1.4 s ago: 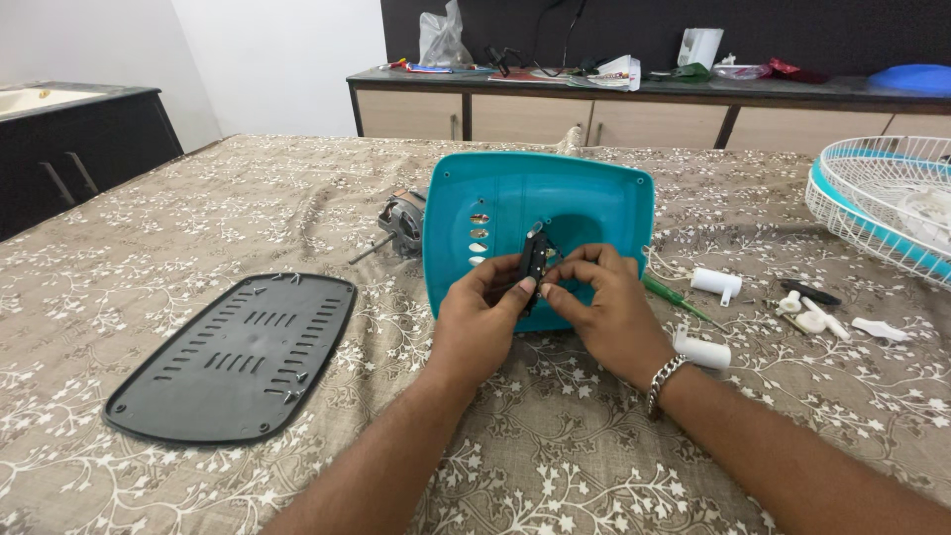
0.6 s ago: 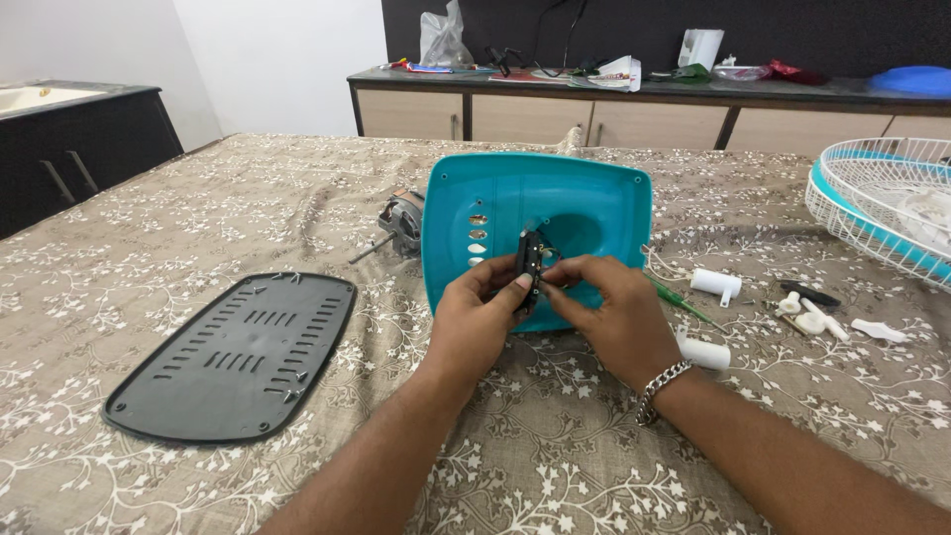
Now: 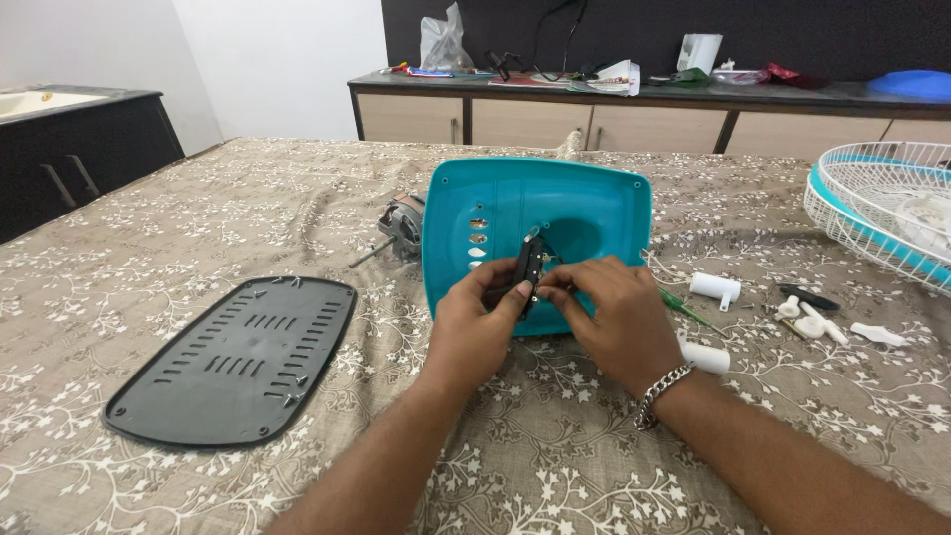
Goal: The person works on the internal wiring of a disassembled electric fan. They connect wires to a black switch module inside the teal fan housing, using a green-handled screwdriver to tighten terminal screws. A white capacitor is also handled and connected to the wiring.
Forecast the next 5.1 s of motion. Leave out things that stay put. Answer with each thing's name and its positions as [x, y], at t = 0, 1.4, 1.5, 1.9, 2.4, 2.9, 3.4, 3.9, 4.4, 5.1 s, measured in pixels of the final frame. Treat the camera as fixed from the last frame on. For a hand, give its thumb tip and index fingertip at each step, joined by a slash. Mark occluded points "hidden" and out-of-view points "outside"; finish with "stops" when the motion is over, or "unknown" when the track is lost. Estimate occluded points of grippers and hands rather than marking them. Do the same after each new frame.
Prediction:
black switch module: [529, 272] [523, 261] [526, 261] [527, 263] [529, 266] [517, 293] [510, 297] [505, 298] hidden hidden
thin fan wires: [551, 260] [546, 255] [550, 257] [550, 257] [553, 257] [565, 268] [556, 268] [562, 271] [568, 272] [568, 264]
left hand: [525, 285]/[522, 266] [524, 279]/[515, 258] [527, 280]/[518, 259] [530, 283]/[519, 261] [530, 279]/[519, 265] [513, 281]/[503, 278] [506, 288]/[491, 288] [509, 300]/[476, 260] [565, 291]/[562, 250] [577, 264]/[568, 255]
right hand: [551, 297]/[553, 286] [546, 281]/[543, 283] [545, 281]/[539, 286] [547, 284]/[549, 280] [549, 290]/[549, 282] [587, 261]/[579, 256] [557, 317]/[559, 284] [564, 305]/[564, 286] [575, 280]/[587, 248] [638, 329]/[645, 314]

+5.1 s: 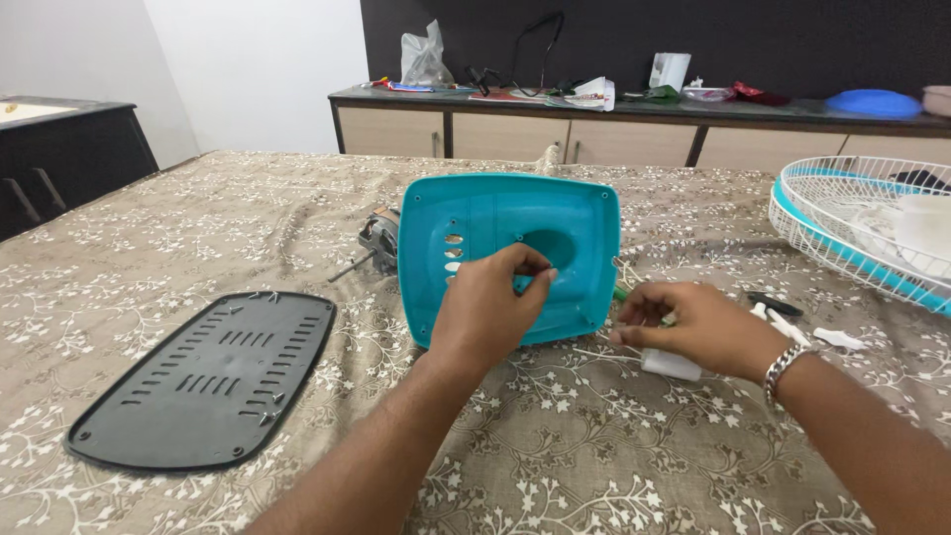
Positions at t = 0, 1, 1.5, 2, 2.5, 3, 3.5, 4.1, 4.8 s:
white cylindrical capacitor with leads: [670, 363] [623, 329] [588, 328] [594, 331] [600, 329] [600, 336] [590, 347] [572, 336] [575, 344]
thin fan wires: [545, 275] [533, 283] [529, 281] [534, 281] [534, 281] [532, 287] [525, 292] [519, 288] [534, 285]
left hand: [554, 276]/[546, 266] [528, 263]/[521, 258] [523, 260]/[518, 260] [528, 258]/[519, 256] [531, 265]/[527, 245] [531, 266]/[527, 259] [521, 278]/[522, 267] [506, 273]/[501, 281] [518, 265]/[525, 251]
right hand: [615, 339]/[622, 324] [594, 263]/[579, 272] [556, 266]/[542, 265] [552, 271]/[540, 269] [558, 268]/[547, 268] [561, 254]/[544, 265] [543, 264]/[522, 281] [527, 280]/[519, 273] [545, 262]/[541, 271]

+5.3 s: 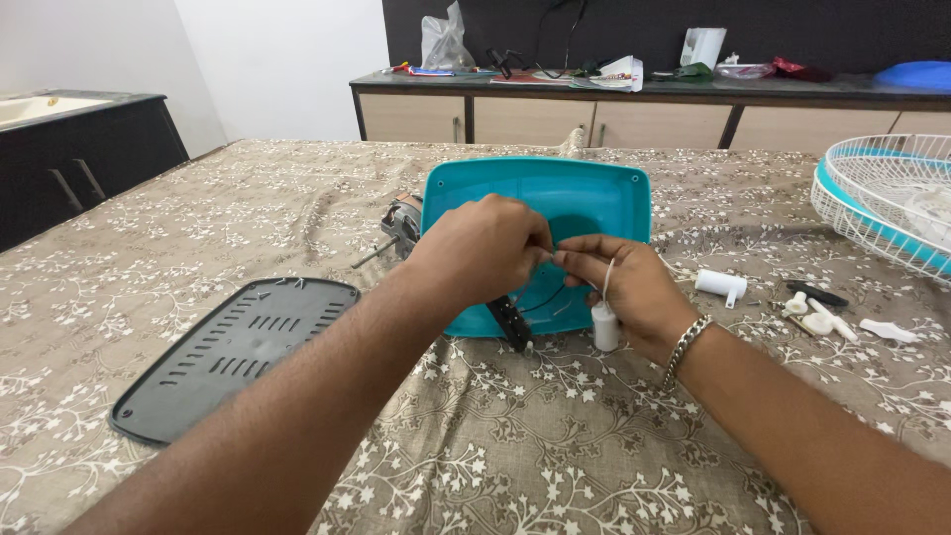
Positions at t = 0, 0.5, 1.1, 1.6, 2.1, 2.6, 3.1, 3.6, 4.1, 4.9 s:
thin fan wires: [556, 276] [558, 274] [555, 274] [559, 275] [555, 274] [558, 277] [558, 275] [557, 275] [556, 277] [556, 247]
left hand: [534, 253]/[540, 250] [530, 247]/[542, 231] [556, 245]/[552, 236] [541, 251]/[536, 252] [547, 255]/[547, 237] [534, 254]/[540, 251] [539, 255]/[541, 240] [545, 245]/[545, 238] [538, 257]/[534, 260] [603, 284]/[590, 278]
right hand: [561, 258]/[554, 254] [569, 247]/[563, 254] [583, 238]/[575, 252] [567, 253]/[558, 248] [573, 243]/[570, 257] [561, 254]/[552, 251] [565, 250]/[555, 245] [572, 245]/[559, 253] [557, 258]/[548, 252] [583, 256]/[576, 245]

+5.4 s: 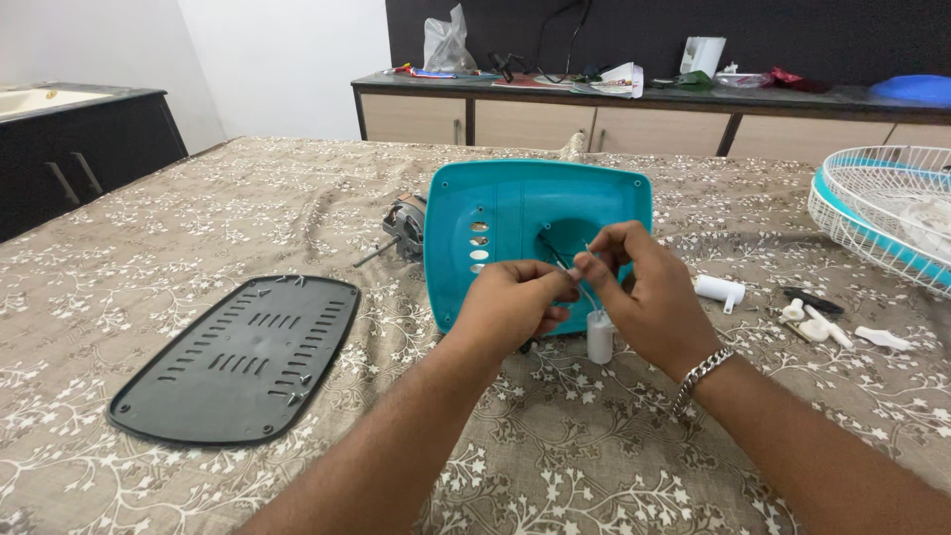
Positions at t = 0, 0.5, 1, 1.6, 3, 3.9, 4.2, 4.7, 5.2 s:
white cylindrical capacitor with leads: [599, 337] [574, 320] [612, 310] [615, 323] [598, 324] [595, 332] stops
thin fan wires: [565, 265] [558, 273] [565, 275] [565, 277] [557, 275] [554, 281] stops
left hand: [569, 274]/[570, 290] [543, 276]/[534, 261] [565, 319]/[565, 305] [552, 252]/[545, 246] [549, 271]/[525, 232] [536, 269]/[500, 239] [535, 273]/[499, 237] [537, 276]/[501, 230] [535, 277]/[502, 240]
right hand: [579, 261]/[598, 252] [584, 279]/[592, 250] [609, 242]/[593, 225] [583, 257]/[578, 248] [569, 271]/[565, 260] [560, 275]/[559, 266] [563, 273]/[561, 263] [569, 273]/[569, 262] [565, 274]/[561, 265]

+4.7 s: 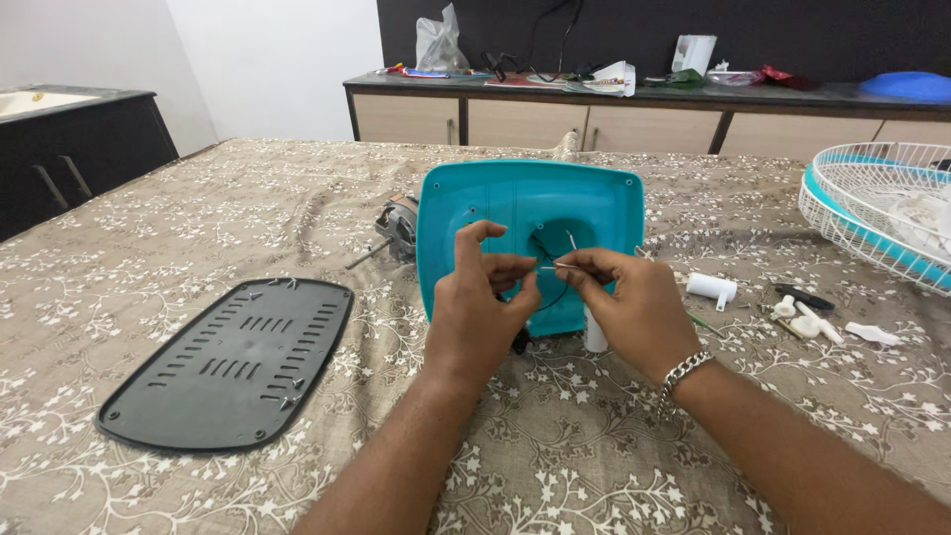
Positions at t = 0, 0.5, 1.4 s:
left hand: [533, 277]/[497, 231] [531, 279]/[498, 241] [557, 256]/[558, 258]

